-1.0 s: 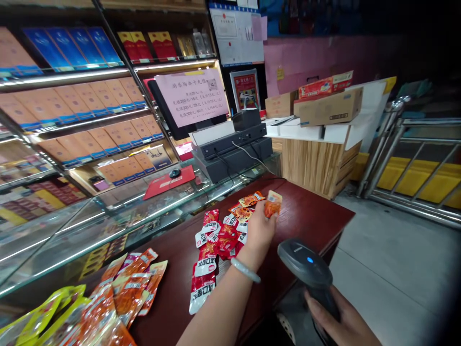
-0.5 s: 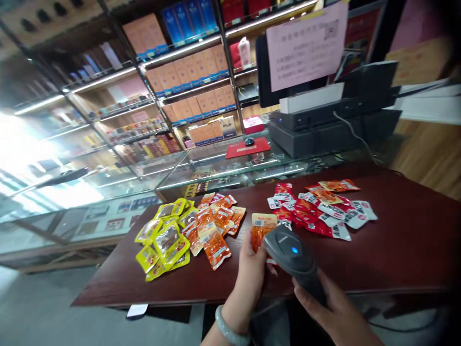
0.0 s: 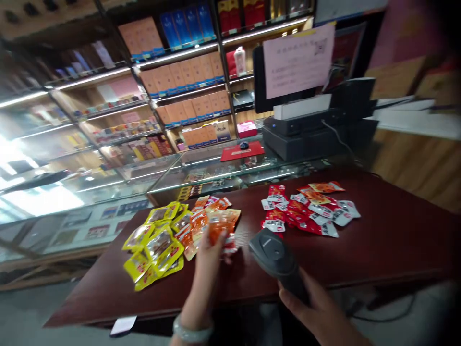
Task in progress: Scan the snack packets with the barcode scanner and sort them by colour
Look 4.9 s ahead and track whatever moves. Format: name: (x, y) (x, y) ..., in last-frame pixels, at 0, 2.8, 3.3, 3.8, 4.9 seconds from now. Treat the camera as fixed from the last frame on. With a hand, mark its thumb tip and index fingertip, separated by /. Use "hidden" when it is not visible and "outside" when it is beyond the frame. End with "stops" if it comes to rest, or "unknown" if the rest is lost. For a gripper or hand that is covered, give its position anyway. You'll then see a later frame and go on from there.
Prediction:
grey barcode scanner: (276, 258) (334, 249) (366, 239) (358, 233) (292, 248)
orange snack packet: (326, 187) (326, 187) (322, 190) (307, 191) (231, 221)
left hand: (229, 230)/(220, 223) (295, 210)/(290, 193) (329, 197)/(320, 193) (294, 187)/(295, 189) (236, 222)/(220, 205)
right hand: (280, 286)/(275, 269) (337, 271)/(327, 263) (370, 259)/(357, 251) (351, 255)/(339, 247) (299, 270)/(291, 258)

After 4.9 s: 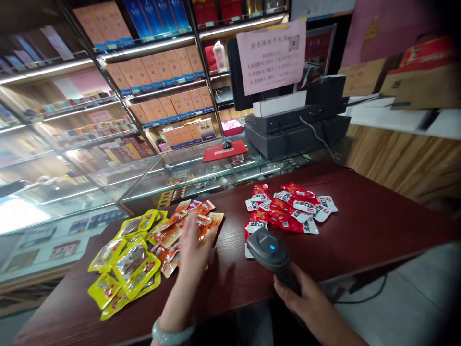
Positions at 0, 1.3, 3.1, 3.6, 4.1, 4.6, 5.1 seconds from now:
grey barcode scanner: (271, 254) hidden (275, 237) (294, 235) (291, 238) (266, 245) (266, 244)
red and white snack packet: (260, 191) (265, 196) (221, 203) (221, 203) (221, 203) hidden hidden
red and white snack packet: hidden hidden (273, 201) (278, 203) (245, 223) (220, 215) (218, 212)
left hand: (215, 229)/(198, 213) (279, 202)/(266, 192) (223, 205)/(206, 193) (272, 208)/(277, 196) (239, 216)/(245, 211) (219, 212)/(219, 208) (212, 211)/(215, 203)

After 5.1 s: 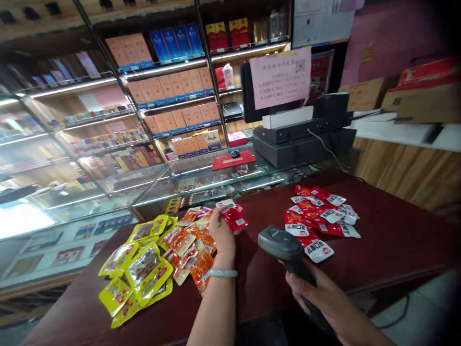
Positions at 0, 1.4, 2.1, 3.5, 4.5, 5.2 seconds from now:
grey barcode scanner: (283, 248) (321, 253) (304, 250) (345, 258) (299, 257) (313, 239)
red and white snack packet: (296, 224) (268, 222) (237, 222) (226, 218) stops
red and white snack packet: (316, 247) (316, 247) (316, 247) (300, 256) (247, 246) (220, 242)
left hand: (224, 216)/(227, 208) (264, 227)/(266, 227) (235, 233)/(236, 232) (285, 257)/(277, 240) (245, 253)/(233, 249) (276, 230)/(274, 215)
right hand: (288, 270)/(284, 272) (329, 279)/(322, 278) (306, 273)/(303, 272) (350, 284)/(341, 280) (311, 281)/(300, 274) (327, 256)/(313, 248)

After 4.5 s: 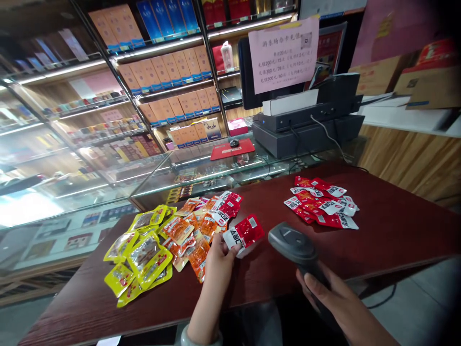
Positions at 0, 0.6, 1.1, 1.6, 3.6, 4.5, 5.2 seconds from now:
grey barcode scanner: (295, 248) (310, 230) (369, 237) hidden (330, 247) (318, 246) (306, 234)
red and white snack packet: (244, 235) (221, 230) stops
red and white snack packet: hidden (302, 202) (300, 198) (284, 202) (235, 214) hidden hidden
red and white snack packet: hidden hidden hidden hidden hidden (256, 205) (272, 215)
left hand: (242, 243)/(230, 239) (274, 221)/(272, 206) (332, 211)/(330, 197) (275, 194)/(273, 207) unknown
right hand: (304, 271)/(295, 264) (322, 248)/(309, 239) (384, 256)/(361, 248) unknown

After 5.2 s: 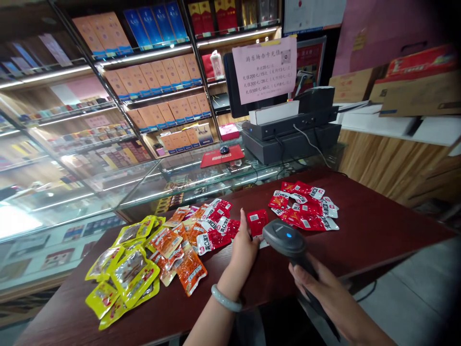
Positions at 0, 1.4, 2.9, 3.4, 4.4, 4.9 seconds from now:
grey barcode scanner: (287, 242) (327, 245) (319, 249) (316, 250) (303, 244) (321, 249)
red and white snack packet: (256, 225) hidden (237, 228) (237, 228) hidden hidden
red and white snack packet: hidden (271, 195) (223, 214) (223, 214) hidden hidden
red and white snack packet: hidden (284, 214) (290, 218) (268, 217) (242, 227) (242, 227)
red and white snack packet: hidden hidden hidden (295, 215) (295, 215) (311, 218)
left hand: (260, 237)/(242, 211) (272, 194)/(273, 193) (292, 231)/(288, 205) (268, 223)/(268, 221) (243, 220)/(234, 202) (314, 221)/(301, 211)
right hand: (294, 264)/(291, 271) (338, 265)/(323, 253) (329, 273)/(319, 263) (328, 274)/(314, 261) (313, 266)/(300, 254) unknown

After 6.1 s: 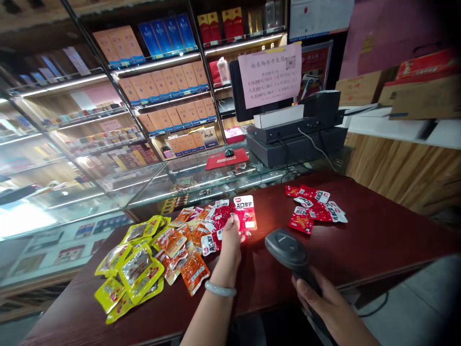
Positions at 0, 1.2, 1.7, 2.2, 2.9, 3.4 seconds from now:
grey barcode scanner: (289, 253) (280, 254) (321, 254) (332, 255) (283, 254) hidden
red and white snack packet: (245, 213) (228, 208) (227, 229) (227, 229) hidden hidden
red and white snack packet: (301, 222) (301, 222) (305, 218) (295, 208) (251, 211) hidden
left hand: (240, 213)/(241, 218) (223, 215)/(219, 214) (301, 225)/(294, 212) (288, 213)/(291, 214) (240, 216)/(247, 213) unknown
right hand: (298, 276)/(289, 265) (291, 278)/(279, 265) (335, 278)/(323, 269) (343, 280)/(330, 273) (296, 276)/(286, 261) unknown

